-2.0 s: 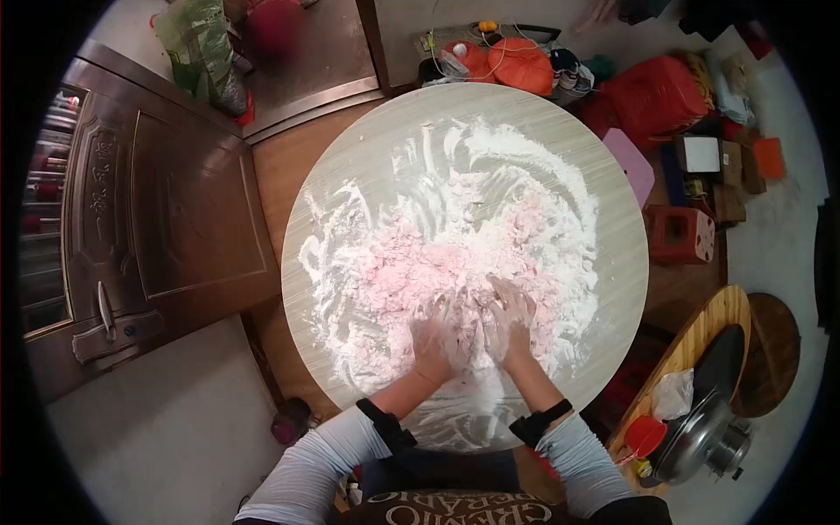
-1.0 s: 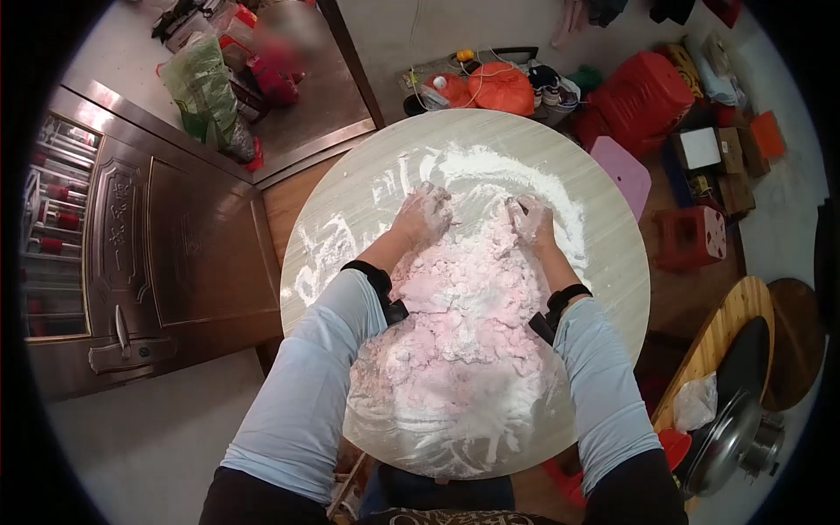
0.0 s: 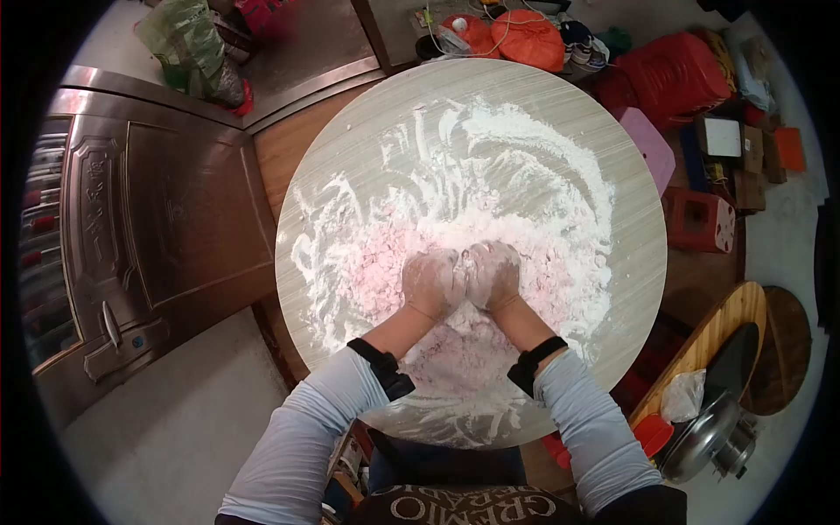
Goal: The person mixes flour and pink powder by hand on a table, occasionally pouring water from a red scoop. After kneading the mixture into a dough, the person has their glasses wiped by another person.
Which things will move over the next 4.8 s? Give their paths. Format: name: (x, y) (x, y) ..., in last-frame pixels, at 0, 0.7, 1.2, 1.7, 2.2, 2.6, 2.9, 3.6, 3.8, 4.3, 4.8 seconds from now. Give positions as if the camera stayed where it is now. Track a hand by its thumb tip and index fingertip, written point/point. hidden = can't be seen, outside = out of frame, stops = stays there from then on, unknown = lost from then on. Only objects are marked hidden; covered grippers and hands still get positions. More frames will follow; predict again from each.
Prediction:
pink flour dough mixture: (457, 289) (422, 294) (438, 303) (436, 282) (482, 308) (465, 298) (462, 290) (445, 289) (438, 295) (439, 295) (431, 280)
left hand: (463, 269)/(455, 262) (384, 257)/(376, 243) (454, 334)/(445, 319) (424, 281)/(418, 281) (390, 288)/(371, 265) (409, 300)/(395, 270) (427, 302)/(416, 275) (428, 310)/(409, 287) (422, 313)/(407, 287) (409, 323)/(397, 296) (405, 327)/(392, 299)
right hand: (466, 262)/(474, 258) (400, 235)/(411, 228) (446, 334)/(454, 317) (437, 249)/(448, 244) (595, 282)/(606, 262) (530, 277)/(537, 262) (456, 322)/(472, 295) (464, 260)/(477, 246) (472, 278)/(491, 254) (487, 255)/(504, 228) (485, 257)/(492, 239)

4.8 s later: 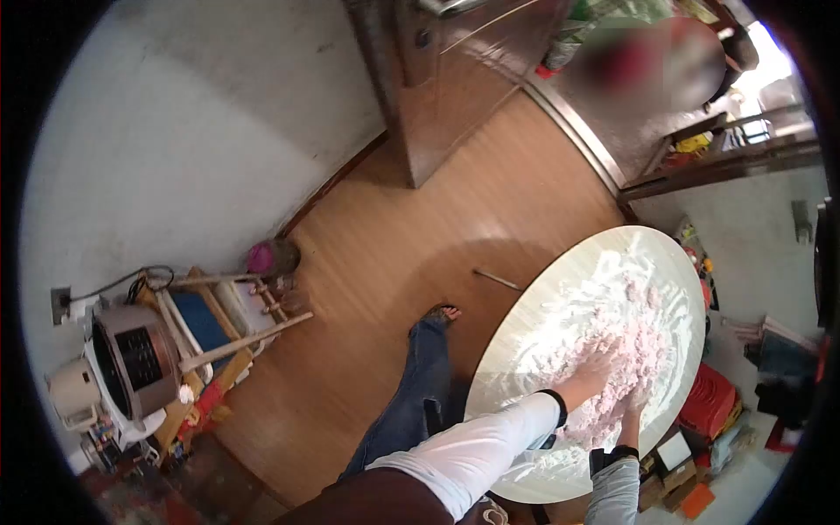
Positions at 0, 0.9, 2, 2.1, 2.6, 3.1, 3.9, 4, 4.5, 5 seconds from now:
red plastic water scoop: outside outside outside outside outside outside outside outside (587, 510) (643, 444)
pink flour dough mixture: (617, 361) (628, 392) (653, 383) (651, 381) (634, 413) (614, 428) (639, 423) (639, 416) (631, 397) (627, 382)
left hand: (602, 372)/(624, 355) (640, 354)/(645, 331) (647, 396)/(644, 389) (644, 393)/(640, 386) (650, 404)/(655, 385) (642, 408)/(668, 399) (611, 435)/(628, 414) (606, 432)/(620, 411) (613, 423)/(623, 393) (608, 422)/(613, 400)
right hand: (638, 379)/(638, 373) (653, 390)/(660, 385) (641, 399)/(639, 396) (644, 393)/(641, 393) (637, 421)/(648, 410) (550, 514)/(551, 511) outside outside outside (626, 477)/(612, 488)

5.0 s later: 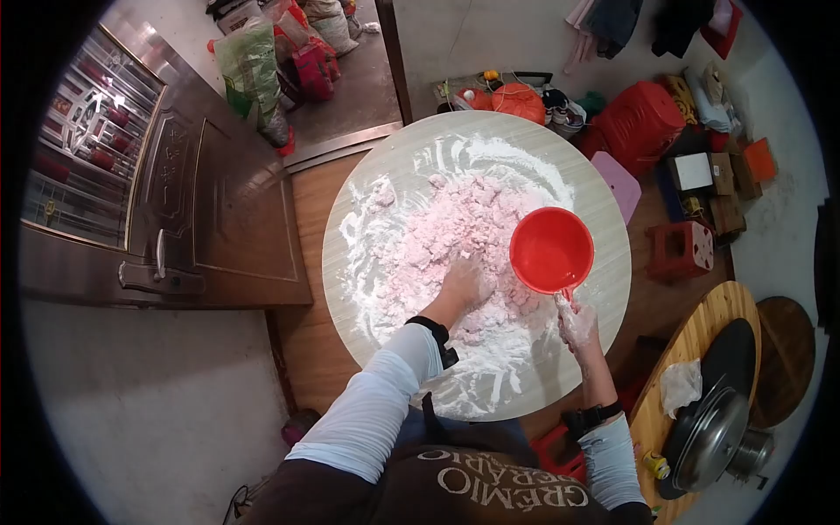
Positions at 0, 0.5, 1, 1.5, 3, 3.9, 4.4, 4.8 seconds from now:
red plastic water scoop: (551, 251) (524, 237) (525, 232) (546, 250) (655, 430) stops
pink flour dough mixture: (453, 249) (446, 247) (447, 251) (463, 252) (483, 266) (457, 263) (460, 259) (466, 260)
left hand: (491, 284)/(476, 267) (486, 305)/(474, 285) (475, 310)/(471, 287) (475, 307)/(475, 293) (457, 375)/(450, 337) (407, 320)/(398, 295) (413, 314)/(409, 294) (413, 307)/(409, 290)
right hand: (557, 296)/(560, 318) (542, 277)/(555, 290) (541, 276)/(554, 287) (558, 292)/(567, 308) (542, 386)/(557, 379) (478, 275)/(486, 272) (484, 274)/(501, 272) (477, 279)/(488, 279)

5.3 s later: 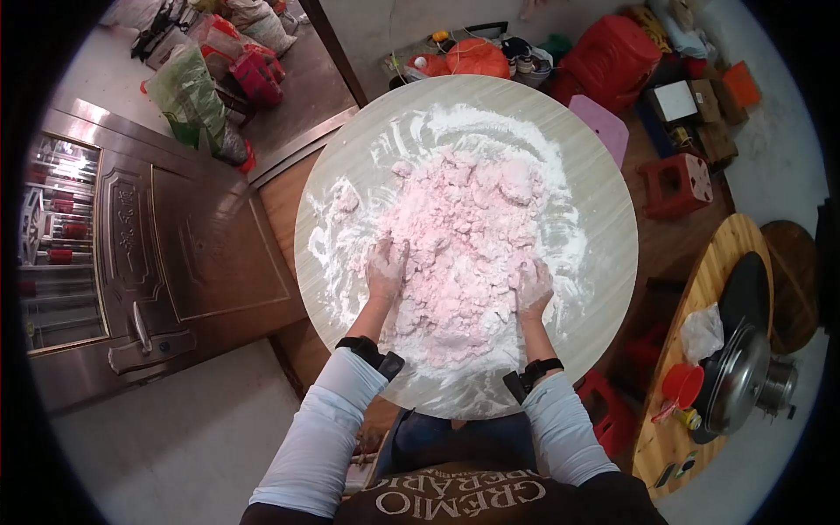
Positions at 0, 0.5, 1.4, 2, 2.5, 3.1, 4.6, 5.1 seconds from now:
pink flour dough mixture: (457, 249) (447, 240) (446, 227) (447, 260) (439, 239) (446, 244) (452, 242) (456, 245)
left hand: (403, 246)/(391, 237) (433, 276)/(421, 264) (433, 261)/(423, 263) (431, 193)/(432, 194) (440, 232)/(432, 231) (409, 212)/(399, 206) (443, 207)/(435, 216) (423, 154)/(413, 154)
right hand: (522, 270)/(533, 260) (446, 282)/(456, 261) (462, 245)/(467, 224) (436, 189)/(447, 192) (447, 235)/(452, 227) (488, 179)/(490, 172) (457, 210)/(462, 203) (461, 147)/(471, 141)

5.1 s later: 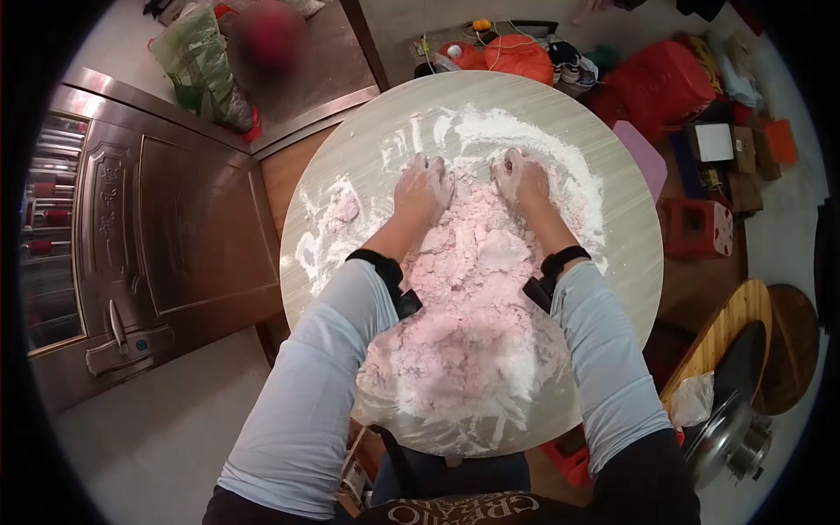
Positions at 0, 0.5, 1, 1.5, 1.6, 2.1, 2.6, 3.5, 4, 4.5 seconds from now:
pink flour dough mixture: (466, 282) (459, 309) (462, 296) (460, 308) (459, 308) (451, 307) (445, 310) (474, 302) (477, 290) (478, 284)
left hand: (445, 171)/(433, 167) (456, 284)/(452, 274) (460, 267)/(455, 266) (424, 278)/(416, 256) (390, 276)/(383, 254) (407, 252)/(413, 246) (461, 341)/(455, 325) (473, 259)/(463, 250) (476, 259)/(464, 251) (478, 250)/(463, 242)
right hand: (493, 168)/(506, 161) (464, 284)/(470, 276) (466, 264)/(470, 252) (500, 261)/(503, 233) (543, 261)/(545, 235) (490, 250)/(495, 241) (470, 344)/(475, 322) (519, 257)/(527, 243) (558, 201)/(551, 183) (503, 209)/(487, 194)

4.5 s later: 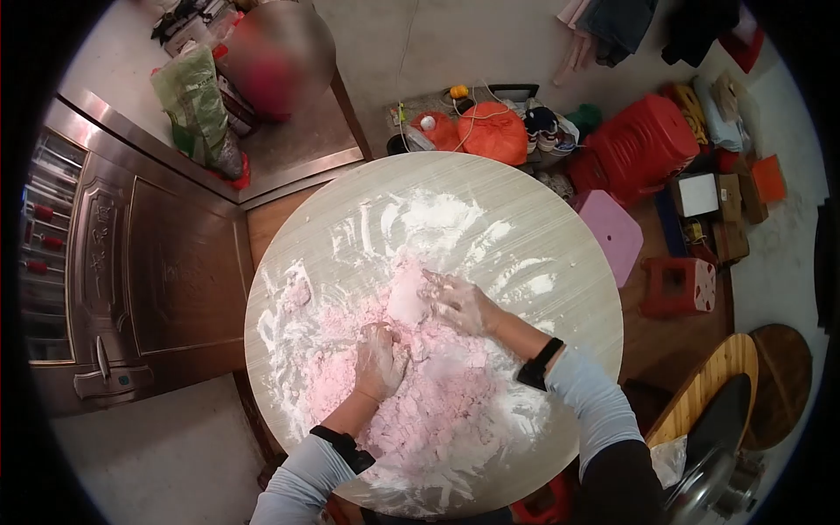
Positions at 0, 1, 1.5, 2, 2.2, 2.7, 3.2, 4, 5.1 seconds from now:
pink flour dough mixture: (413, 374) (395, 395) (382, 395) (388, 394) (373, 408) (372, 415) (350, 425) (379, 402) (390, 382)
left hand: (408, 348)/(396, 340) (378, 348)/(386, 321) (349, 229)/(347, 207) (375, 321)/(376, 288) (368, 345)/(370, 321) (338, 393)/(329, 365) (261, 374)/(285, 354) (292, 393)/(301, 382) (367, 399)/(348, 384)
right hand: (438, 307)/(423, 292) (404, 347)/(389, 335) (395, 211)/(389, 193) (392, 316)/(383, 306) (407, 340)/(398, 335) outside/(413, 518) (431, 384)/(423, 377) (484, 356)/(488, 335) (414, 329)/(427, 324)

